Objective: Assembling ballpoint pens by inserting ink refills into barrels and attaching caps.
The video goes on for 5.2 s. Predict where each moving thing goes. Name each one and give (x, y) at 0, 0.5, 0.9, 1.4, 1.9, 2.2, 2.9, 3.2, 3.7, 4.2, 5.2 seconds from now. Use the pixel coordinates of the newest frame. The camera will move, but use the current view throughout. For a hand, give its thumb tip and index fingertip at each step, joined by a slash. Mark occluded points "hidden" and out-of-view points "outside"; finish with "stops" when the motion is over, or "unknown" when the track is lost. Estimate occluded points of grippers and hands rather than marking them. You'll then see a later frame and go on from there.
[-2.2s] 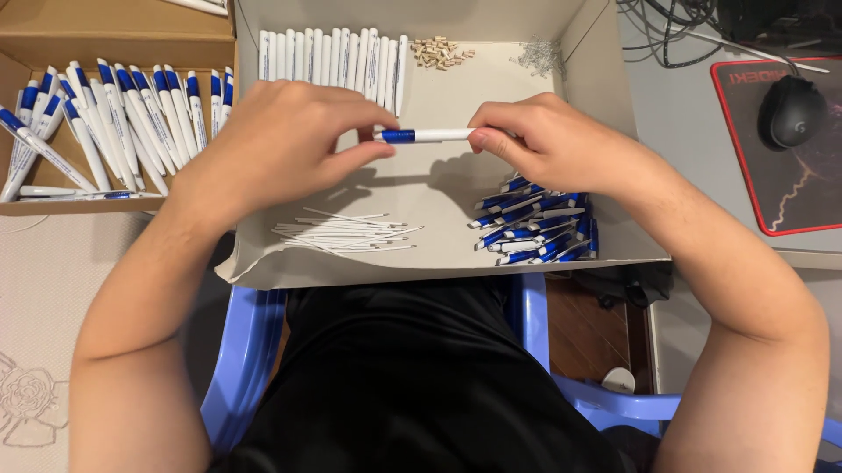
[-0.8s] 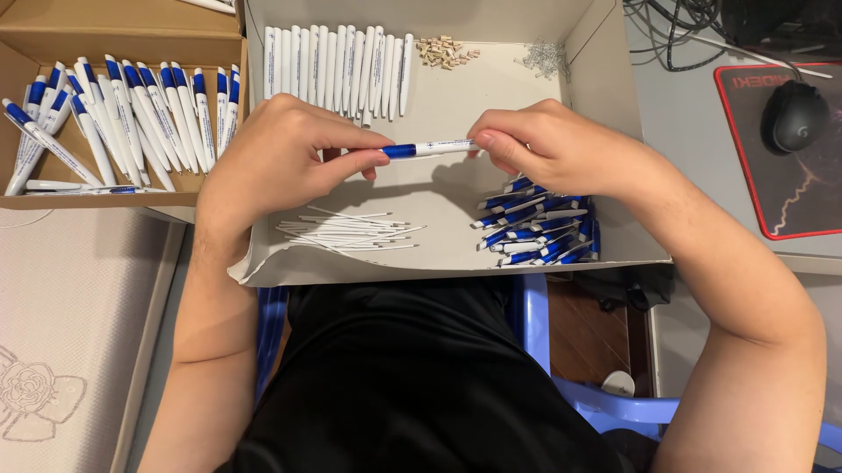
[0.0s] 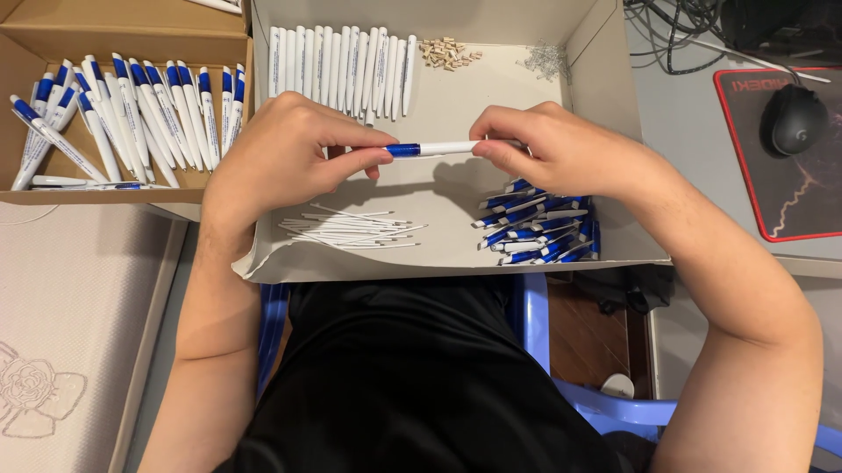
white pen barrel: (470, 146) (469, 145) (473, 145) (474, 146) (475, 151) (469, 152) (479, 148) (482, 145) (480, 148) (481, 148) (476, 128)
blue pen cap with white clip: (401, 150) (401, 149) (402, 150) (403, 149) (404, 152) (404, 152) (408, 149) (412, 143) (409, 150) (409, 151) (393, 122)
left hand: (388, 156)/(390, 154) (386, 155)/(392, 154) (387, 155)/(391, 156) (387, 156)/(390, 157) (387, 158)/(394, 155) (387, 158)/(396, 154) (384, 143)/(370, 182) (394, 168)/(387, 158) (384, 145)/(377, 176) (387, 170)/(395, 149) (370, 121)/(380, 115)
right hand: (479, 149)/(481, 155) (483, 141)/(479, 157) (478, 155)/(475, 142) (476, 159)/(477, 144) (477, 164)/(478, 149) (478, 154)/(469, 162) (477, 161)/(480, 145) (481, 158)/(483, 143) (478, 161)/(484, 146) (483, 157)/(481, 146) (486, 132)/(486, 145)

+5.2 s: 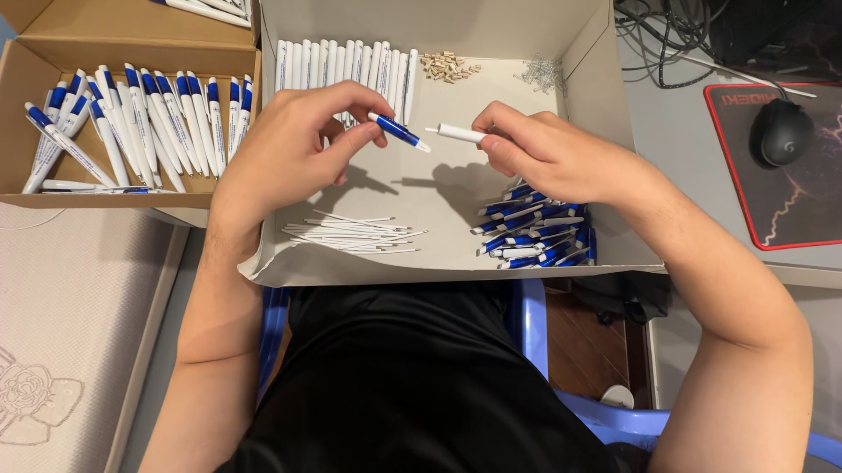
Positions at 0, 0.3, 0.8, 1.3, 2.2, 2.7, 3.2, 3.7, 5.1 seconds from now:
white pen barrel: (476, 137) (476, 132) (480, 134) (477, 161) (510, 85) (513, 82) (504, 96) (483, 144) (482, 164)
blue pen cap with white clip: (397, 130) (388, 121) (357, 94) (435, 21) (432, 68) (513, 172) (526, 198) hidden hidden
thin white ink refill: (433, 130) (435, 121) (439, 122) (442, 163) (485, 56) (490, 51) hidden hidden (441, 120)
left hand: (375, 129)/(385, 123) (364, 119)/(378, 110) (342, 86)/(358, 88) (414, 8)/(398, 31) (404, 53)/(418, 63) (493, 159)/(490, 179) (495, 214)/(479, 219) (421, 157)/(419, 140) (400, 90)/(401, 88)
right hand: (486, 141)/(486, 153) (490, 137)/(482, 148) (492, 138)/(480, 143) (488, 161)/(481, 166) (526, 96)/(509, 102) (521, 94)/(513, 91) (514, 109)/(506, 106) (483, 152)/(474, 146) (484, 173)/(483, 176)

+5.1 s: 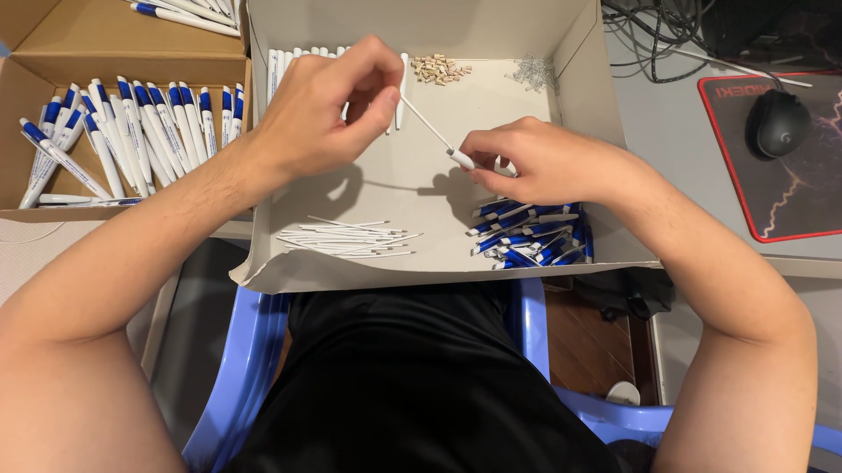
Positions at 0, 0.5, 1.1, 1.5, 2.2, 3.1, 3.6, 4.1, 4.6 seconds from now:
white pen barrel: (474, 164) (479, 161) (479, 162) (477, 162) (472, 166) (451, 124) (450, 135) (455, 139) (392, 43)
thin white ink refill: (426, 124) (410, 91) (359, 188) (379, 248) stops
left hand: (387, 94)/(388, 92) (369, 63)/(365, 67) (303, 163)/(272, 179) (329, 211)/(339, 207) (419, 200)/(435, 166) (437, 116)/(428, 105) (454, 136)/(442, 127) (442, 118)/(456, 136) (387, 56)/(386, 30)
right hand: (477, 174)/(476, 176) (479, 170)/(490, 175) (485, 172)/(487, 177) (485, 174)/(476, 174) (473, 169)/(464, 173) (462, 187)/(471, 166) (466, 170)/(472, 170) (468, 163)/(480, 180) (481, 173)/(477, 178)

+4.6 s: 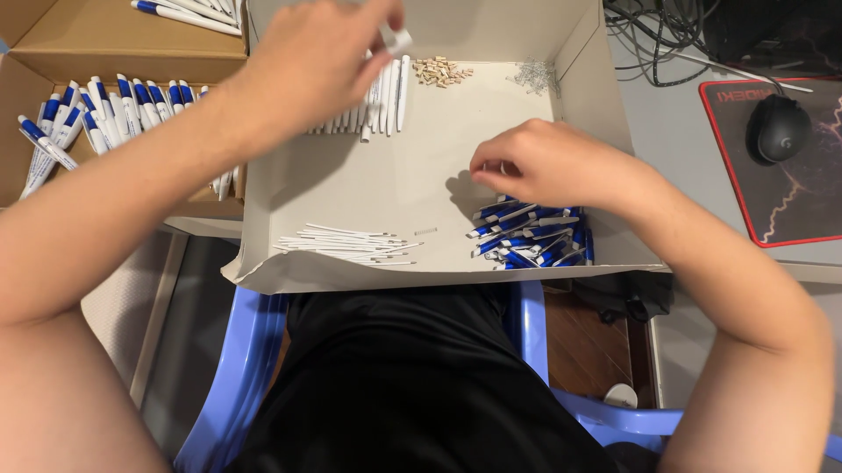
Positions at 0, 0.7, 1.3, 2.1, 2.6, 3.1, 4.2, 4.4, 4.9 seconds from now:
white pen barrel: (395, 43) hidden hidden (264, 85) stops
thin white ink refill: (382, 250) hidden hidden (396, 242) (405, 239) (391, 240) hidden hidden hidden
white ballpoint pen with blue cap: (226, 129) (226, 129) (226, 129) (226, 129) (226, 129) (226, 129) hidden hidden (126, 55)
left hand: (390, 57)/(389, 31) (309, 60)/(322, 65) (286, 65)/(294, 70) (292, 12)/(284, 30) (178, 76)/(139, 58) (196, 118)/(174, 97) (228, 115)/(197, 89) (230, 119)/(203, 97) (121, 7)/(96, 9)
right hand: (483, 175)/(479, 180) (436, 265)/(449, 242) (426, 254)/(432, 232) (428, 206)/(449, 201) (540, 78)/(545, 93) (408, 224)/(415, 217) (487, 178)/(477, 177) (497, 162)/(486, 166) (494, 154)/(487, 160)

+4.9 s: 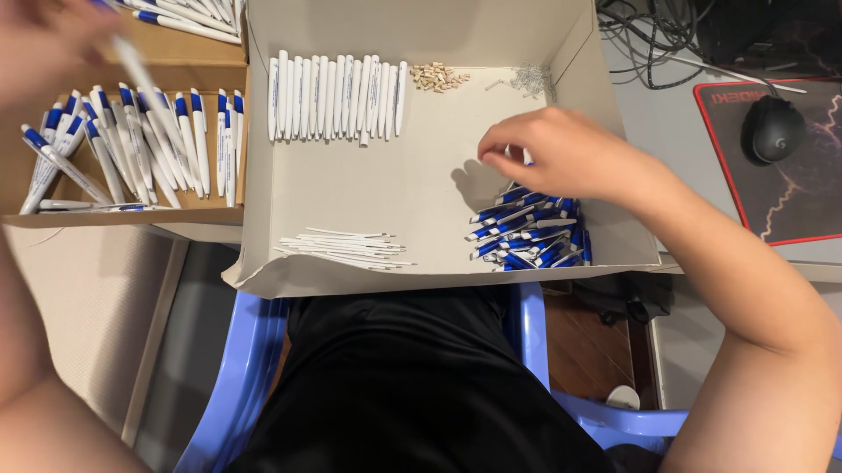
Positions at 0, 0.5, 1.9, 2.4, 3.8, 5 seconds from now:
white ballpoint pen with blue cap: (132, 63) (370, 115) (393, 141) (412, 141) (439, 149) (449, 152)
left hand: (126, 16)/(101, 18) (346, 116)/(315, 90) (374, 142)/(349, 128) (391, 146)/(365, 139) (387, 162)/(387, 150) (386, 163)/(395, 153)
right hand: (492, 156)/(486, 163) (480, 152)/(458, 123) unknown

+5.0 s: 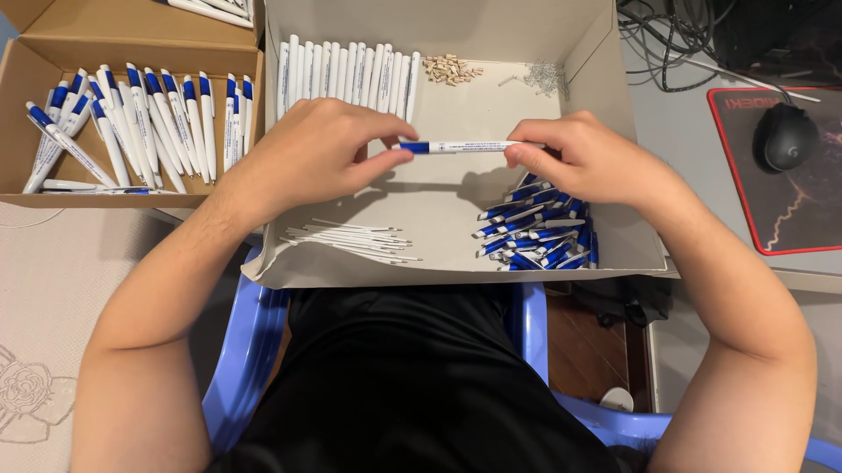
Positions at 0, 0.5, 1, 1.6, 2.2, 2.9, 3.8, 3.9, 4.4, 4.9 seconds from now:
left hand: (401, 156)/(410, 146) (402, 155)/(413, 151) (404, 155)/(416, 150) (401, 154)/(412, 141) (392, 159)/(396, 148) (390, 154)/(395, 142) (394, 154)/(394, 165) (394, 154)/(393, 164) (395, 155)/(392, 167) (398, 166)/(409, 154)
right hand: (512, 146)/(510, 166) (512, 140)/(524, 178) (507, 152)/(511, 173) (512, 143)/(519, 172) (515, 153)/(508, 171) (519, 152)/(512, 166) (531, 158)/(527, 155) (533, 155)/(526, 152) (528, 158)/(544, 189) (524, 172)/(523, 173)

